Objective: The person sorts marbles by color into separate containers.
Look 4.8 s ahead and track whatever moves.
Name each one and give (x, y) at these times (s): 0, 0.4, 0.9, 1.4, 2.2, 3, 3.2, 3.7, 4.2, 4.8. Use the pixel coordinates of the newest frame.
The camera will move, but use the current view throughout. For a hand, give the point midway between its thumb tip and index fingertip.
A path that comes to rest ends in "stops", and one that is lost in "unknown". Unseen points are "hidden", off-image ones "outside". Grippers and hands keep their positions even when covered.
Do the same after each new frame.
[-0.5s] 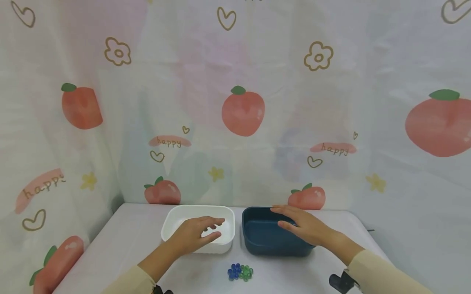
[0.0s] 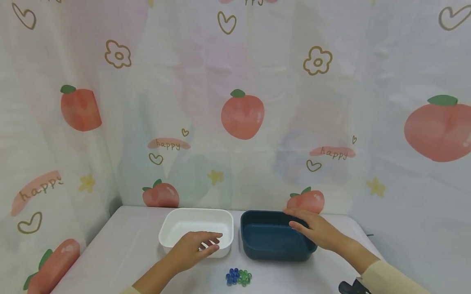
left hand: (229, 241) (229, 250) (230, 254) (230, 255) (232, 258) (232, 259) (232, 259) (233, 263) (237, 268) (238, 271)
right hand: (294, 217) (303, 218) (309, 216) (314, 221) (320, 228) (321, 233) (321, 233) (321, 235) stops

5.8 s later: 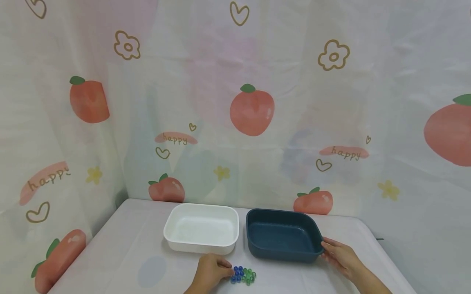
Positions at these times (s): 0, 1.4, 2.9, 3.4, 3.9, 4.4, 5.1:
blue glass marble: (233, 271) (245, 254) (249, 232) (250, 230) (251, 230) (296, 242) (296, 242)
left hand: (241, 270) (252, 250) (257, 230) (257, 228) (257, 227) (256, 228) (251, 245)

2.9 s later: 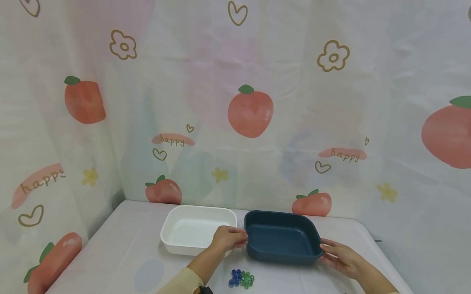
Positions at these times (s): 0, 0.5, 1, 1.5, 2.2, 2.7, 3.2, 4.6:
blue glass marble: (247, 236) (248, 235) (248, 234) (294, 247) stops
left hand: (255, 233) (255, 231) (255, 229) (255, 231) (249, 249) (239, 263) (237, 271) (241, 278)

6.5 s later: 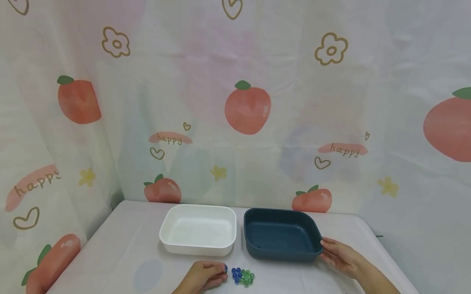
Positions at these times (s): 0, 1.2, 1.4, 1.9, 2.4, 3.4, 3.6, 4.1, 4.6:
blue glass marble: (226, 268) (240, 243) (243, 239) (245, 232) (245, 230) (245, 232) (246, 233) (262, 244) (262, 244)
left hand: (232, 266) (248, 240) (252, 236) (253, 228) (253, 227) (253, 229) (254, 229) (246, 238) (240, 251)

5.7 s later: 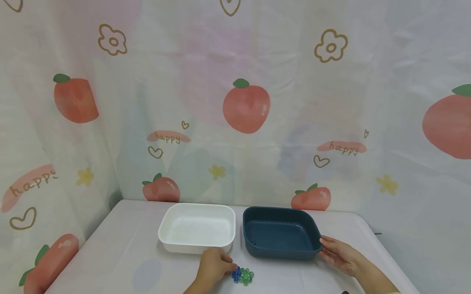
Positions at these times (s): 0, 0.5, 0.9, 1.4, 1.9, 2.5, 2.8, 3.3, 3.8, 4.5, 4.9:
blue glass marble: (234, 269) (234, 269) (234, 269) (233, 266) (230, 262) (243, 257) (248, 248) (252, 234) (253, 234) (272, 247) (272, 247)
left hand: (243, 266) (243, 266) (242, 266) (240, 264) (239, 259) (251, 252) (257, 247) (260, 233) (260, 232) (259, 234) (254, 237)

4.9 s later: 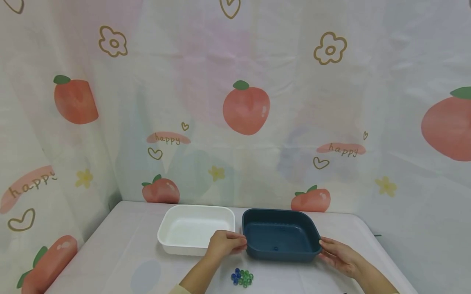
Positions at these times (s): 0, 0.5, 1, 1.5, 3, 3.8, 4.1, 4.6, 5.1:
blue glass marble: (233, 276) (233, 276) (233, 276) (233, 276) (232, 274) (231, 271) (237, 269) (244, 254) (244, 240)
left hand: (254, 238) (245, 254) (239, 265) (242, 270) (240, 271) (240, 267) (245, 265) (253, 252) (253, 237)

